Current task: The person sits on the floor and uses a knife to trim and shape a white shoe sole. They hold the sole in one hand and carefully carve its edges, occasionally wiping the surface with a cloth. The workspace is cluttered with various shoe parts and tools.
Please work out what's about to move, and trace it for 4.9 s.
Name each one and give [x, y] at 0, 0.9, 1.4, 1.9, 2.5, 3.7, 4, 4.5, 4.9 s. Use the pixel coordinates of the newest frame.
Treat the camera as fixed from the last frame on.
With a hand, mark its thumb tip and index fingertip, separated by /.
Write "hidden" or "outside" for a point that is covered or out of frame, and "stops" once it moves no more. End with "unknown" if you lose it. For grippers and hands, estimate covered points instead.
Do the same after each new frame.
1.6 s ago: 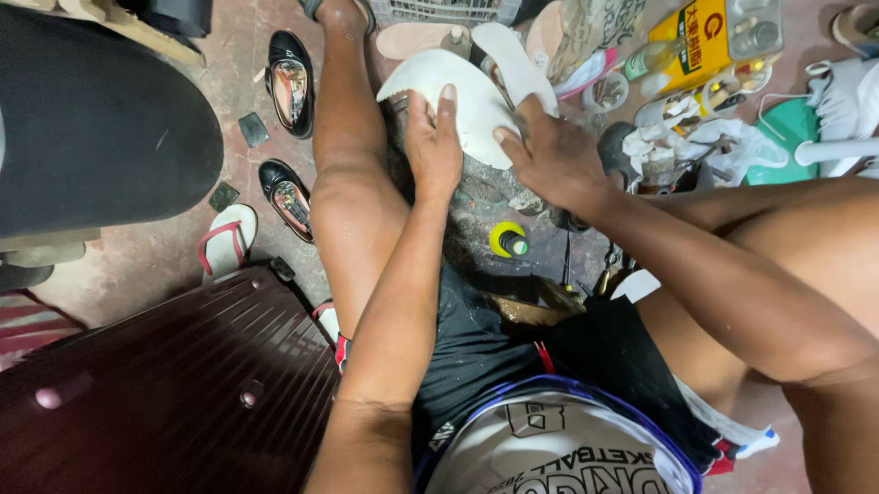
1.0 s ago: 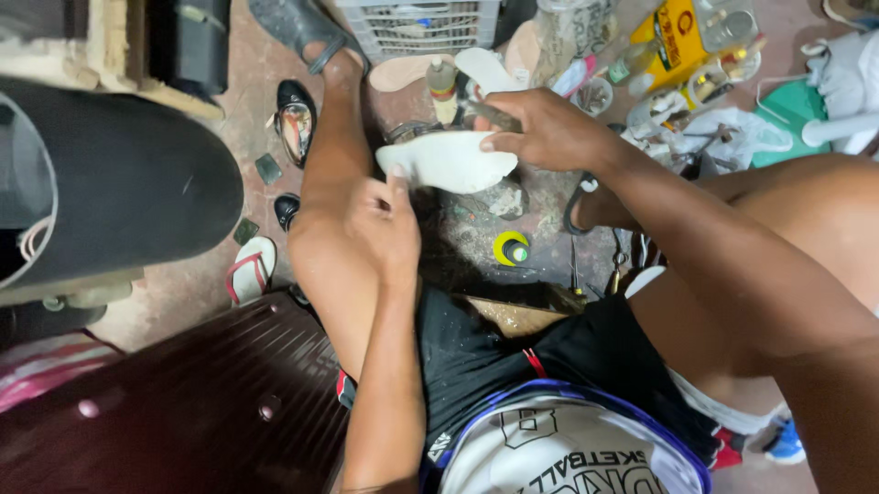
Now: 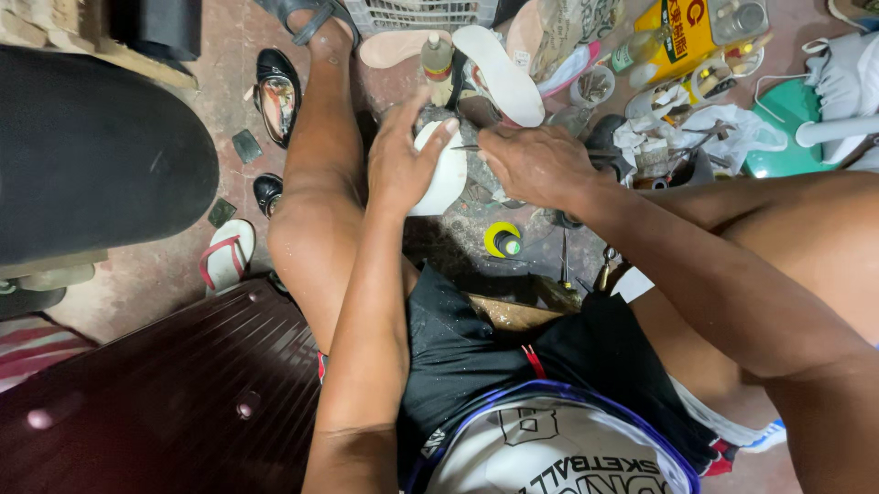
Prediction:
knife: [472, 148] [467, 131] [468, 131] [468, 140] [468, 151] [471, 147] [465, 140] [463, 149] [465, 152]
left hand: [450, 128]/[431, 99] [453, 133]/[444, 119] [453, 134]/[446, 119] [454, 134]/[447, 121] [452, 134]/[445, 119] [447, 126]/[429, 113] [451, 125]/[436, 117] stops

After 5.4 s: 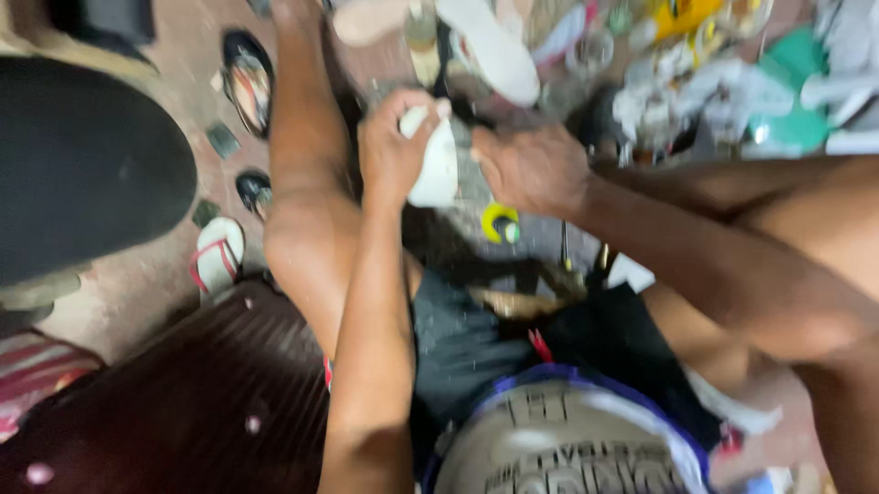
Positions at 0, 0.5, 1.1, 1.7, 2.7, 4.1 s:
white shoe sole: [434, 161] [433, 163] [435, 162] [434, 163] [436, 163] [459, 155]
knife: [463, 136] [464, 130] [459, 129] [461, 135] hidden [478, 114]
left hand: [441, 104]/[427, 101] [442, 111]/[429, 110] [442, 109]/[431, 110] [439, 105]/[428, 109] [437, 104]/[426, 108] [454, 113]/[435, 121]

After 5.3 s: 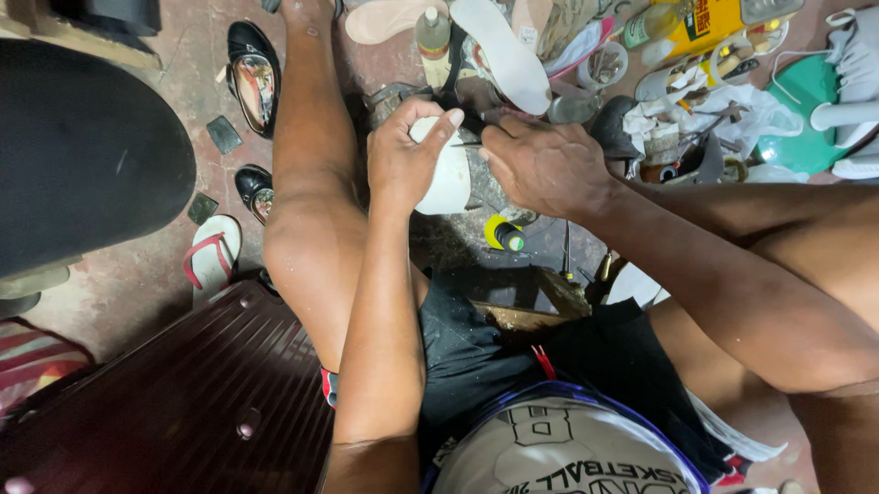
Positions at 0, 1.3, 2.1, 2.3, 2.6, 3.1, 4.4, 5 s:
white shoe sole: [446, 170] [448, 173] [448, 174] [447, 171] [444, 174] [446, 171] [520, 242] [512, 239]
knife: [472, 144] [473, 150] [470, 154] [475, 158] [481, 166] hidden [571, 154] [555, 165]
left hand: [456, 115]/[442, 122] [453, 114]/[440, 122] [454, 116]/[442, 121] [454, 114]/[441, 123] [456, 115]/[442, 124] [438, 104]/[416, 113] [491, 195]/[486, 191] [494, 207]/[488, 203]
right hand: [490, 160]/[500, 149] [487, 166]/[500, 158] [489, 168]/[499, 158] [491, 172]/[501, 161] [498, 175]/[507, 165] [500, 169]/[506, 155] [545, 193]/[540, 191] [538, 192]/[534, 180]

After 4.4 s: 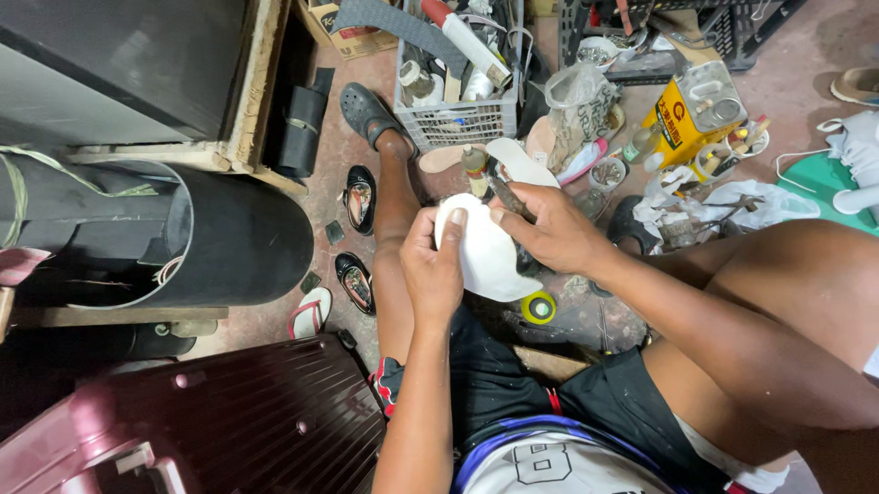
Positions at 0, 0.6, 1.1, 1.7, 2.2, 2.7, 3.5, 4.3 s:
white shoe sole: [483, 250] [482, 251] [472, 246] [475, 244] [472, 220] [464, 214] [479, 233] [478, 239]
knife: [507, 195] [506, 206] [502, 208] [494, 218] [503, 187] [498, 189] [501, 227] [502, 231]
left hand: [458, 215]/[461, 219] [462, 225]/[464, 227] [429, 219]/[456, 224] [459, 227]/[453, 224] [448, 202]/[440, 197] [462, 221]/[445, 191] [488, 217]/[468, 205] [488, 219]/[474, 214]
right hand: [492, 216]/[496, 220] [497, 222]/[496, 217] [485, 232]/[489, 219] [501, 229]/[504, 213] [491, 205]/[499, 208] [487, 214]/[490, 214] [510, 235]/[520, 228] [513, 243]/[520, 236]

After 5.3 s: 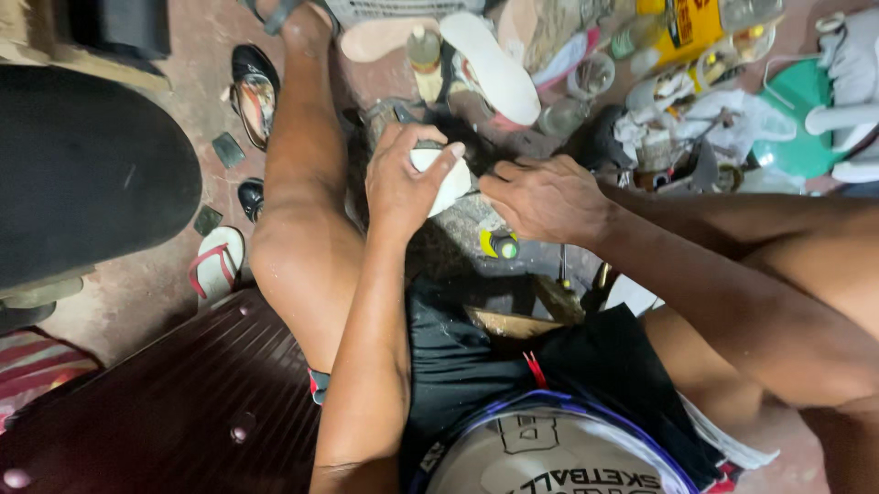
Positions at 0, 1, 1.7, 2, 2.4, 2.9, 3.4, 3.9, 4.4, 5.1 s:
white shoe sole: [446, 178] [451, 190] [434, 174] [430, 176] [431, 176] [429, 162] [418, 162] [416, 176] [438, 164] [438, 164]
knife: [474, 192] [467, 121] [471, 127] [453, 137] [452, 138] hidden hidden hidden [649, 241] hidden
white cloth rag: [640, 133] [640, 133] [640, 133] [640, 133] [640, 133] [640, 133] [640, 133] [640, 133] [640, 133] [677, 106]
left hand: [458, 151]/[438, 141] [433, 183]/[420, 172] [404, 154]/[398, 142] [407, 133]/[395, 132] [406, 134]/[396, 138] [398, 97]/[400, 103] [366, 93]/[377, 95] [373, 122]/[382, 109] [351, 131]/[386, 110] [348, 138]/[340, 159]
right hand: [491, 198]/[497, 189] [468, 139]/[480, 118] [480, 133]/[483, 127] [475, 152]/[481, 142] [476, 160]/[478, 155] [513, 118]/[543, 138] [864, 104]/outside [706, 237]/[700, 223] [654, 243]/[644, 250] [677, 141]/[700, 117]

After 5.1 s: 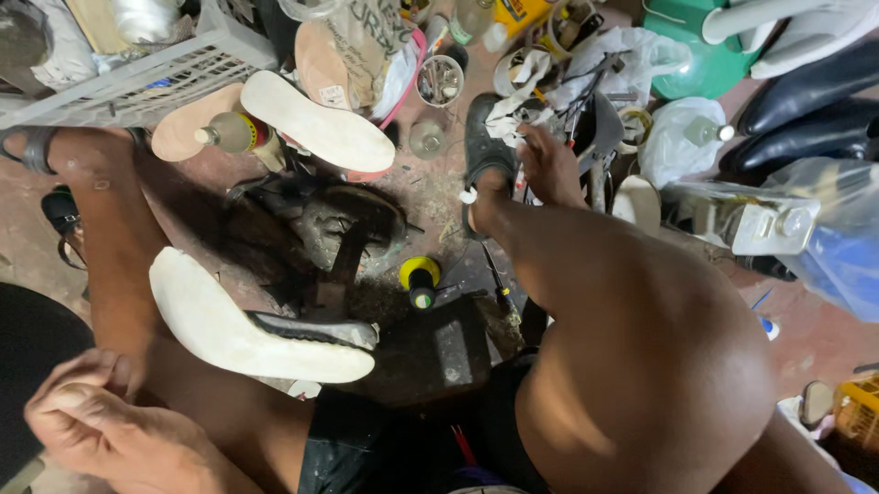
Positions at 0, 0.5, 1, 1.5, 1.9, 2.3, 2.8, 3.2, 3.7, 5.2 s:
white cloth rag: [512, 118] [524, 110] [521, 172] [516, 266] [508, 248] [626, 228] [537, 171] [460, 151] hidden [507, 153]
left hand: [82, 398]/[116, 387] [62, 399]/[79, 381] [134, 483]/[120, 475] [438, 367]/[443, 346] [437, 342]/[431, 336] [518, 297]/[471, 251] [449, 166]/[394, 151] [452, 152]/[401, 125] [452, 145]/[418, 124] [444, 143]/[406, 120]
right hand: [506, 190]/[527, 145] [525, 122]/[532, 126] [748, 146]/[755, 119] [494, 329]/[477, 311] [473, 308]/[447, 286] [656, 281]/[631, 246] [602, 146]/[591, 137] [460, 144]/[454, 132] [447, 153]/[431, 138] [528, 136]/[517, 134]

